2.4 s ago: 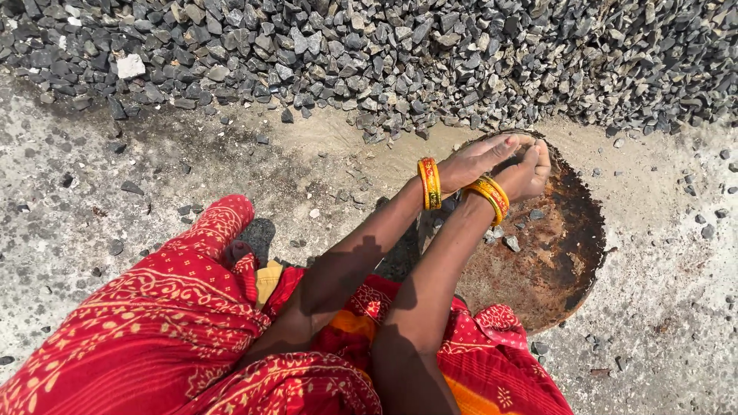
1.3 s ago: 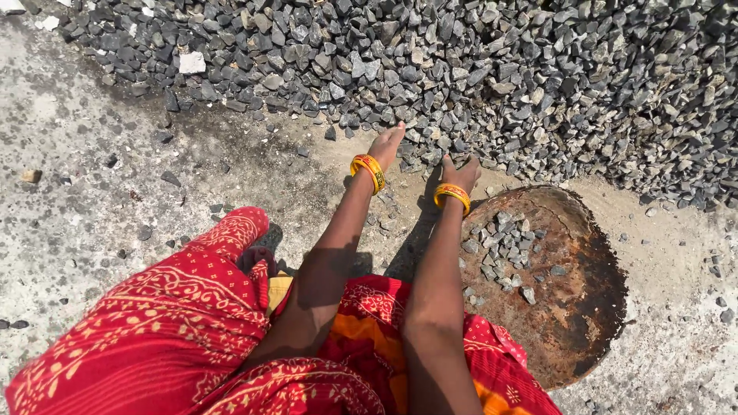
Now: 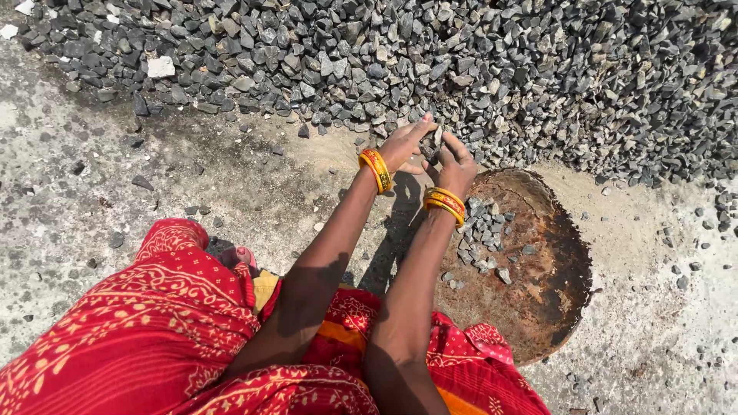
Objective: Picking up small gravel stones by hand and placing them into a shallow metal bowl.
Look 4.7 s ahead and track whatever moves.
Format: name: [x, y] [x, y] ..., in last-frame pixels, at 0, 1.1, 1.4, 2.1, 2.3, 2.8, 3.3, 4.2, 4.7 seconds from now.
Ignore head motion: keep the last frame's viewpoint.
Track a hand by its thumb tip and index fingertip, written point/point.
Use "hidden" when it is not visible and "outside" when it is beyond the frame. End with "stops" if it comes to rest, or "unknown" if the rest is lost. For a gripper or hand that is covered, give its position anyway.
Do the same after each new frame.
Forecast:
handful of gray gravel: hidden hidden hidden [391, 147] [400, 143] [528, 199] hidden hidden hidden
left hand: [425, 117]/[433, 125] [291, 95]/[279, 100] [327, 103]/[303, 99] [377, 149]/[391, 131] [384, 143]/[402, 124] [524, 203]/[542, 180] [425, 132]/[425, 124] [352, 132]/[349, 132] [356, 122]/[358, 122]
right hand: [442, 149]/[443, 134] [412, 144]/[418, 141] [410, 140]/[428, 141] [393, 158]/[400, 127] [399, 158]/[412, 131] [542, 191]/[564, 181] [462, 140]/[476, 132] [357, 139]/[370, 113] [365, 146]/[371, 121]

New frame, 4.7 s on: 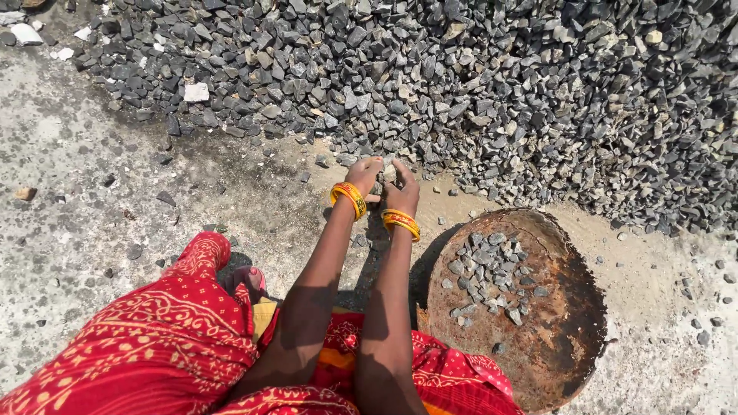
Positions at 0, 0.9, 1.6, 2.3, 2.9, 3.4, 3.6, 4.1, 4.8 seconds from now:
handful of gray gravel: [385, 176] [457, 195] hidden hidden hidden hidden hidden hidden hidden
handful of gray gravel: hidden hidden hidden [391, 192] [407, 193] [412, 194] [416, 191] [471, 212] hidden
left hand: [380, 160]/[381, 158] [453, 188]/[460, 180] [367, 182]/[355, 180] [386, 176]/[391, 174] [405, 182]/[414, 172] [405, 183]/[416, 173] [408, 180]/[417, 170] [468, 214]/[483, 195] [439, 194]/[442, 183]
right hand: [387, 184]/[395, 160] [457, 195]/[469, 181] [401, 203]/[413, 196] [396, 195]/[399, 182] [413, 193]/[416, 180] [420, 197]/[426, 182] [426, 198]/[433, 181] [488, 197]/[491, 189] [477, 176]/[485, 167]

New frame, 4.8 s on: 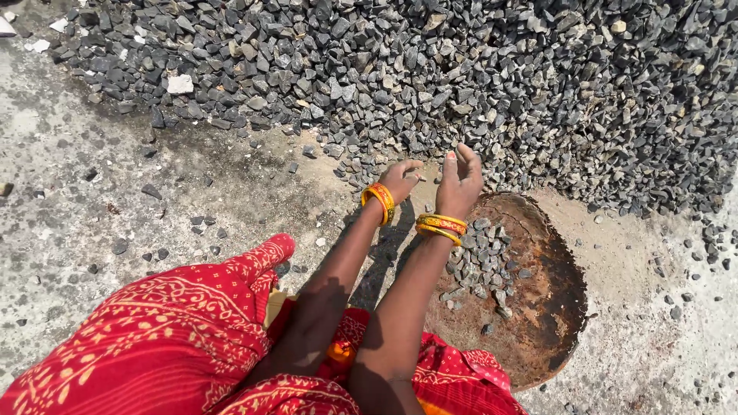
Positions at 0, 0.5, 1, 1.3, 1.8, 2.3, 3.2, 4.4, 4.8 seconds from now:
handful of gray gravel: hidden hidden [363, 182] [371, 168] [384, 167] hidden hidden hidden hidden
left hand: [418, 175]/[421, 165] [354, 180]/[349, 175] [351, 183]/[367, 170] [362, 171]/[373, 155] [382, 154]/[388, 148] [499, 195]/[507, 196] [345, 157]/[342, 164] [446, 171]/[452, 168] [466, 187]/[468, 182]
right hand: [451, 154]/[459, 145] [372, 189]/[376, 178] [367, 184]/[369, 166] [379, 178]/[383, 160] [385, 174]/[389, 156] [510, 192]/[530, 192] [398, 186]/[412, 172] [453, 180]/[458, 169] [480, 179]/[485, 171]

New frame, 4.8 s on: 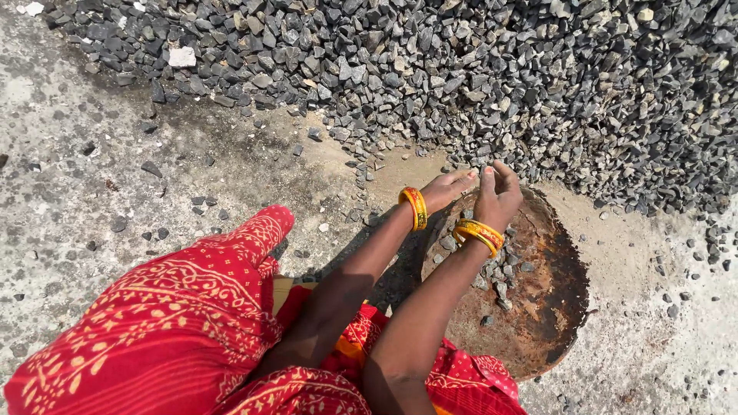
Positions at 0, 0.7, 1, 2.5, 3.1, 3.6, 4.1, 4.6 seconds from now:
left hand: [473, 177]/[474, 173] [369, 146]/[352, 137] [374, 142]/[366, 150] [365, 133]/[371, 134] [362, 157]/[359, 161] [368, 169]/[364, 164] [368, 171]/[368, 170] [355, 171]/[356, 167]
right hand: [489, 169]/[494, 161] [370, 171]/[381, 150] [363, 172]/[372, 154] [411, 139]/[421, 130] [367, 176]/[380, 172] [367, 183]/[372, 183] [372, 185]/[374, 184] [360, 185]/[365, 182]

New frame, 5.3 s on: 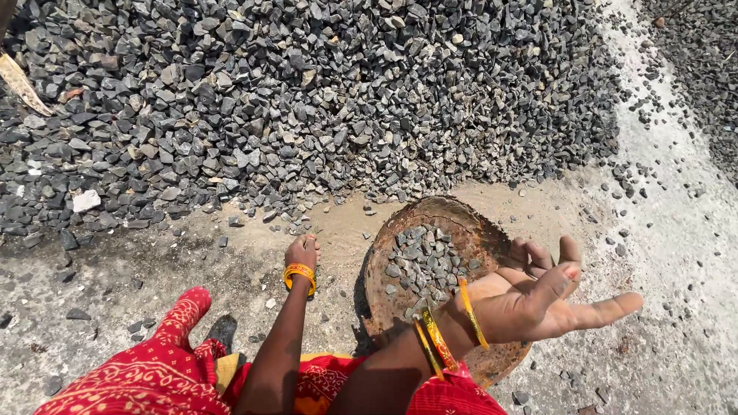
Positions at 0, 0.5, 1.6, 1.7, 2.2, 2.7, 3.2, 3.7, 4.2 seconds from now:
left hand: [310, 238]/[315, 237] [314, 244]/[315, 246] [321, 233]/[318, 237] [318, 232]/[320, 234] [314, 242]/[302, 245] [312, 223]/[315, 224] [219, 216]/[215, 207] [297, 221]/[274, 213] [306, 233]/[302, 207]
right hand: [572, 263]/[638, 296] [645, 312]/[737, 355] [324, 203]/[336, 173] [318, 209]/[329, 187] [315, 268]/[328, 257] [310, 242]/[319, 226] [336, 232]/[357, 219] [329, 234]/[349, 219] [309, 233]/[324, 205]

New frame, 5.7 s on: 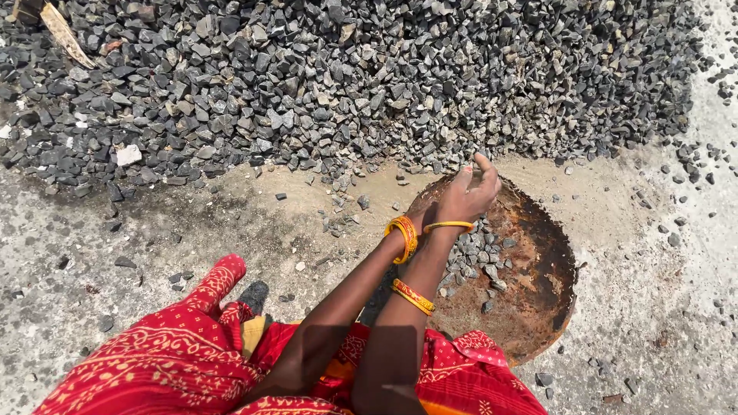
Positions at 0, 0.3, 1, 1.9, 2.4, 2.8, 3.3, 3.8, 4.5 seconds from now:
handful of gray gravel: hidden hidden [347, 208] [375, 181] [450, 191] hidden hidden hidden hidden
handful of gray gravel: hidden hidden hidden hidden hidden hidden hidden [327, 191] [413, 181]
left hand: [418, 194]/[422, 173] [352, 185]/[342, 178] [339, 190]/[344, 200] [370, 164]/[373, 168] [391, 152]/[393, 145] [328, 144]/[327, 140] [307, 177]/[285, 167] [320, 195]/[327, 176] [407, 187]/[419, 159]
right hand: [467, 173]/[475, 158] [388, 167]/[393, 154] [356, 208]/[349, 194] [376, 191]/[376, 166] [446, 193]/[449, 182] [459, 186]/[443, 162] [361, 181]/[361, 157] [334, 193]/[322, 172] [422, 171]/[424, 151]

